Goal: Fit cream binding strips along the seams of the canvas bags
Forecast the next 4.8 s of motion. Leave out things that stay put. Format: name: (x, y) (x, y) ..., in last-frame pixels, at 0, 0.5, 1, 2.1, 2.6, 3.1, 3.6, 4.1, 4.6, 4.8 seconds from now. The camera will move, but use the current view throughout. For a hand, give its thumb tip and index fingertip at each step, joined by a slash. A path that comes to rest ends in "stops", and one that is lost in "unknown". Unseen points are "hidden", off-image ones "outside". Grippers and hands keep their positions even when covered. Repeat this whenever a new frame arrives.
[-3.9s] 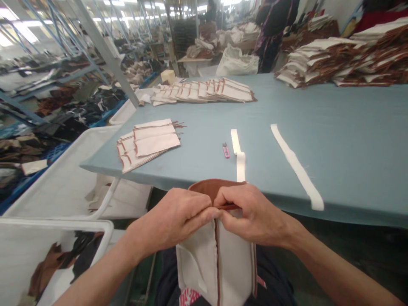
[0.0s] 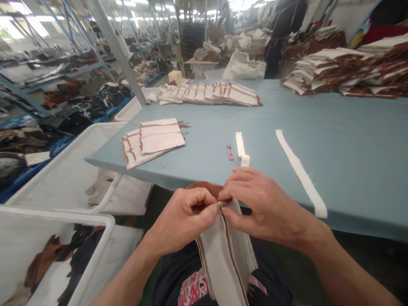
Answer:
cream canvas bag with brown lining: (223, 251) (226, 252) (223, 252) (224, 253) (237, 243) (228, 234) (234, 242) (223, 236) (223, 244) (222, 249)
left hand: (218, 205)/(215, 219) (223, 207)/(211, 217) (216, 217)/(212, 228) (206, 215)/(211, 221) (209, 218)/(233, 204) (228, 198)/(219, 216) (221, 187)/(210, 211) (202, 210)/(182, 223) (194, 206)/(209, 217) (206, 205)/(208, 224)
right hand: (225, 203)/(226, 209) (221, 208)/(228, 211) (224, 210)/(226, 217) (220, 218)/(231, 220) (228, 198)/(241, 212) (225, 205)/(244, 220) (227, 206)/(236, 221) (233, 204)/(243, 204) (210, 229)/(232, 227) (210, 220)/(234, 220)

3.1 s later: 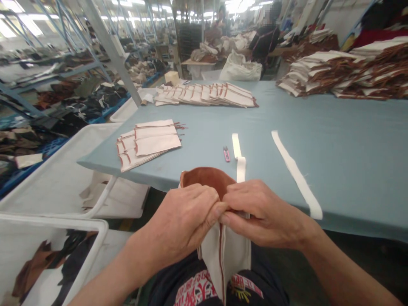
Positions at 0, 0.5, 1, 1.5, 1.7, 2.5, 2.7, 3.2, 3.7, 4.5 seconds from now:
cream canvas bag with brown lining: (222, 242) (228, 250) (217, 243) (215, 255) (214, 260) (208, 257) (208, 258) (207, 255) (215, 259) (203, 251)
left hand: (222, 205)/(213, 223) (215, 192)/(204, 217) (196, 216)/(174, 231) (184, 215)/(203, 224) (197, 214)/(201, 231) (215, 225)/(206, 233) (214, 225)/(210, 232) (213, 218)/(197, 233) (205, 206)/(200, 227) (199, 208)/(198, 234)
right hand: (219, 211)/(239, 227) (222, 211)/(231, 228) (228, 209)/(239, 208) (201, 240)/(225, 236) (202, 229)/(228, 228) (208, 231)/(223, 225) (210, 223)/(230, 228) (210, 217)/(221, 226) (206, 219)/(205, 212) (205, 228)/(220, 225)

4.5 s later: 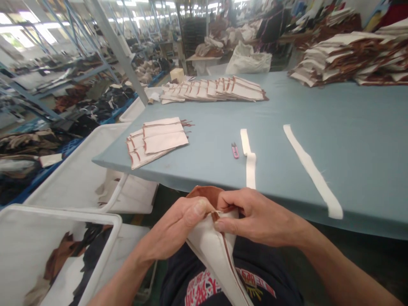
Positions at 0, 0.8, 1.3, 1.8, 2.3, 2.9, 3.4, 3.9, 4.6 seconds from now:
cream canvas bag with brown lining: (215, 247) (223, 237) (230, 229) (229, 215) (228, 206) (235, 217) (236, 223) (235, 221) (235, 219)
left hand: (210, 203)/(209, 230) (213, 203)/(212, 212) (199, 195)/(198, 205) unknown
right hand: (216, 224)/(231, 222) (220, 208)/(237, 209) (218, 165)/(224, 201) (222, 198)/(223, 194) (255, 194)/(255, 184) (257, 186)/(253, 187) (259, 178)/(257, 181) (259, 174)/(262, 181) (266, 156)/(266, 161)

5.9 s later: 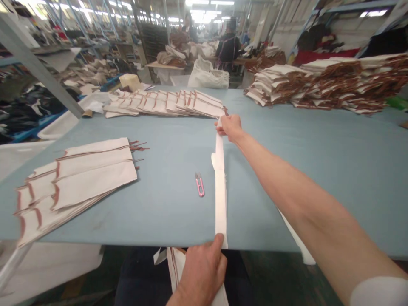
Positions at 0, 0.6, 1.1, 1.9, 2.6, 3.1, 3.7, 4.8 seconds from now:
cream canvas bag with brown lining: (178, 274) (179, 273) outside hidden hidden hidden hidden hidden
cream binding strip: (219, 149) (211, 121) (172, 236) outside outside outside outside outside
left hand: (214, 254)/(222, 242) (214, 254)/(222, 239) outside outside unknown
right hand: (216, 116)/(216, 119) (216, 107)/(216, 113) (147, 257)/(168, 253) unknown

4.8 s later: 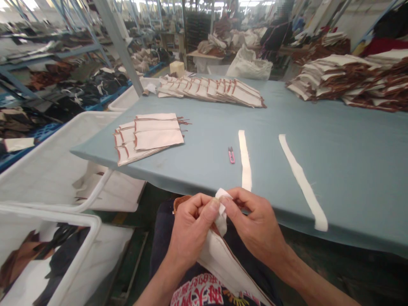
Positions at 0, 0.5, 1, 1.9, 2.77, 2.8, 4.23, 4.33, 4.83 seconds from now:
cream canvas bag with brown lining: (222, 259) (189, 209) (175, 197) (179, 209) (206, 276) (206, 276) (202, 253) (204, 251) (189, 252)
cream binding strip: (221, 207) (246, 148) (239, 150) (302, 147) (217, 222) (218, 223) (238, 212) (259, 225) (211, 258)
white backing strip: hidden (200, 160) (196, 160) (190, 159) stops
left hand: (221, 200)/(215, 218) (178, 160)/(180, 170) (178, 164)/(173, 160) (181, 179)/(180, 185) (195, 214)/(215, 210) (196, 215)/(216, 211) (170, 222)/(192, 212) (173, 219)/(192, 218) (178, 240)/(181, 263)
right hand: (223, 195)/(221, 208) (276, 132)/(272, 139) (299, 134)/(296, 142) (322, 126)/(307, 146) (252, 225)/(246, 227) (249, 226)/(243, 229) (262, 206)/(255, 215) (276, 214)/(272, 232) (207, 245)/(207, 261)

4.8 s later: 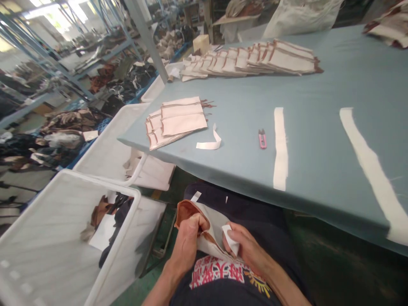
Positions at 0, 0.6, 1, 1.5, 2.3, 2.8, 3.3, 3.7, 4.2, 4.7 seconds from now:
cream canvas bag with brown lining: (209, 229) (217, 223) (211, 206) (214, 221) (208, 216) (202, 204) (209, 218) (197, 206) (212, 227) (218, 244)
cream binding strip: (231, 239) (240, 218) (233, 217) (229, 206) (231, 207) (230, 205) (227, 207) (227, 232) (239, 248) (244, 260)
left hand: (198, 217)/(201, 237) (206, 208)/(212, 221) (208, 187)/(219, 205) (214, 193)/(219, 212) (212, 192)/(214, 210) (219, 203)/(223, 202) (216, 204)/(221, 204) (206, 211)/(215, 215) (209, 213)/(220, 218) (220, 218)/(230, 226)
right hand: (227, 227)/(227, 241) (240, 217)/(239, 224) (230, 212)/(246, 233) (223, 199)/(231, 213) (220, 197)/(227, 206) (221, 195)/(226, 205) (218, 198)/(227, 209) (210, 205)/(223, 213) (213, 206)/(228, 211) (237, 201)/(237, 206)

